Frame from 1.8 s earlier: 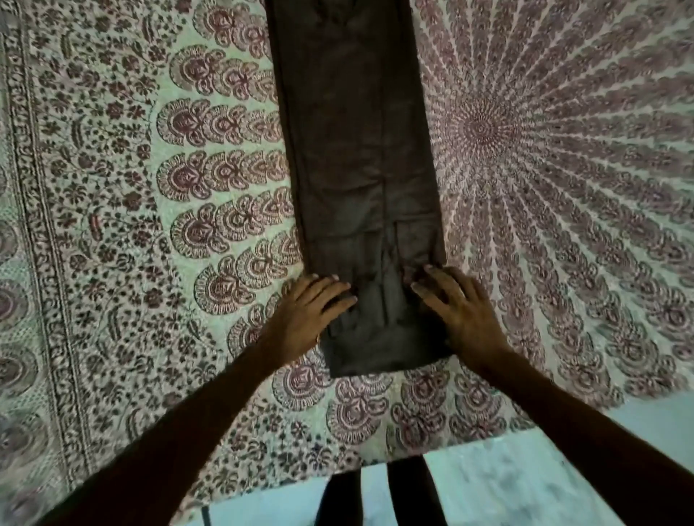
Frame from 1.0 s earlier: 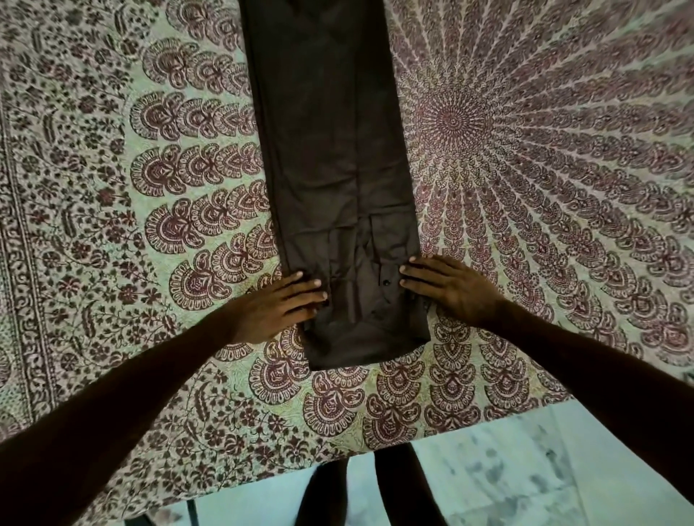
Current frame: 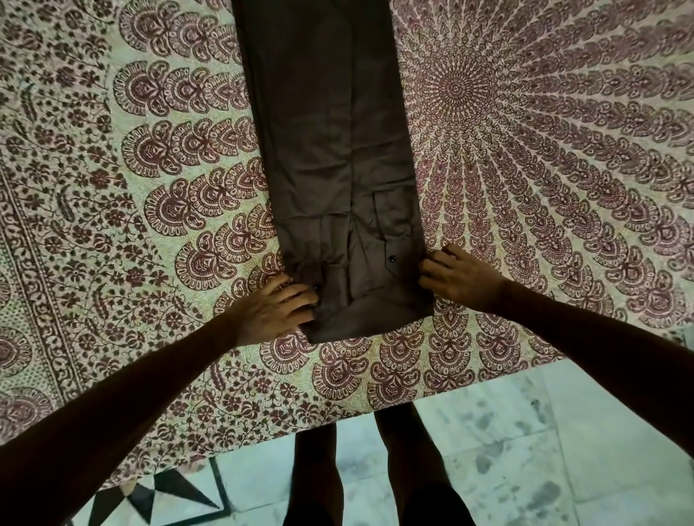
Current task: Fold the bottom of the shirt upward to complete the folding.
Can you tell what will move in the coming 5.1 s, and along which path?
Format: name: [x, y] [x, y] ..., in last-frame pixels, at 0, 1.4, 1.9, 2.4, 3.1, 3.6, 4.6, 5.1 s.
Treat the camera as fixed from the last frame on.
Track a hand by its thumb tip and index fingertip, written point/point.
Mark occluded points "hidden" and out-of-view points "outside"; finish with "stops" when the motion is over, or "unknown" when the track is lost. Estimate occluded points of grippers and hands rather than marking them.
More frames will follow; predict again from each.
dark brown collared shirt: [334, 163] [318, 43] [320, 35] [320, 35] outside outside outside [385, 86]
left hand: [294, 323]/[309, 309] [270, 101]/[262, 111] [248, 127]/[251, 80] [262, 143]/[282, 135] outside outside outside [276, 17]/[271, 48]
right hand: [436, 277]/[425, 275] [398, 88]/[398, 100] [410, 105]/[414, 68] [416, 132]/[387, 124] outside outside outside outside

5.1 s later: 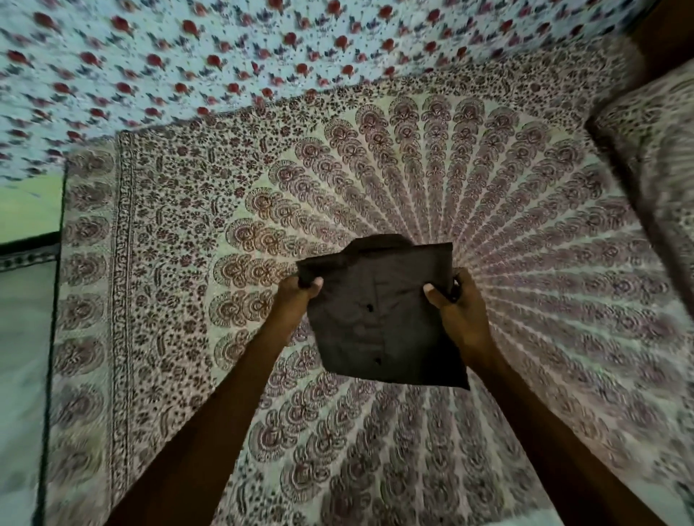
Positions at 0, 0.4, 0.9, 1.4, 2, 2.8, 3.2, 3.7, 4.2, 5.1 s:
dark brown collared shirt: [384, 312] [365, 333] [320, 366] [320, 364] [310, 362] stops
left hand: [327, 278]/[321, 281] [328, 319]/[333, 322] [256, 351]/[271, 358] [272, 357]/[265, 357] [261, 352]/[250, 350] [286, 353]/[271, 330] [281, 367]/[263, 345] [296, 392]/[278, 366] [272, 356]/[265, 341] [240, 329]/[241, 332]
right hand: [424, 285]/[434, 282] [339, 342]/[349, 317] [274, 347]/[283, 345] [367, 344]/[380, 333] [358, 337]/[366, 341] [344, 334]/[348, 312] [351, 351]/[363, 326] [357, 370]/[374, 347] [359, 329]/[356, 318] [354, 338]/[367, 335]

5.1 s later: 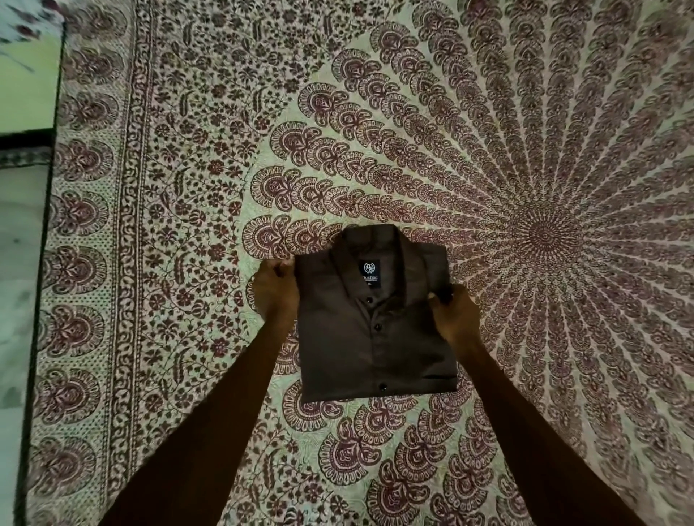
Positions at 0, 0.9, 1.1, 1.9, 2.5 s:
dark brown collared shirt: [374, 318] [318, 403] [228, 485] [49, 524] [67, 515]
left hand: [284, 262]/[284, 267] [255, 367]/[247, 346] [166, 441]/[154, 410] [4, 502]/[25, 466] [38, 520]/[17, 493]
right hand: [431, 295]/[445, 294] [380, 387]/[385, 374] [303, 458]/[309, 436] [121, 493]/[157, 460] [159, 513]/[192, 489]

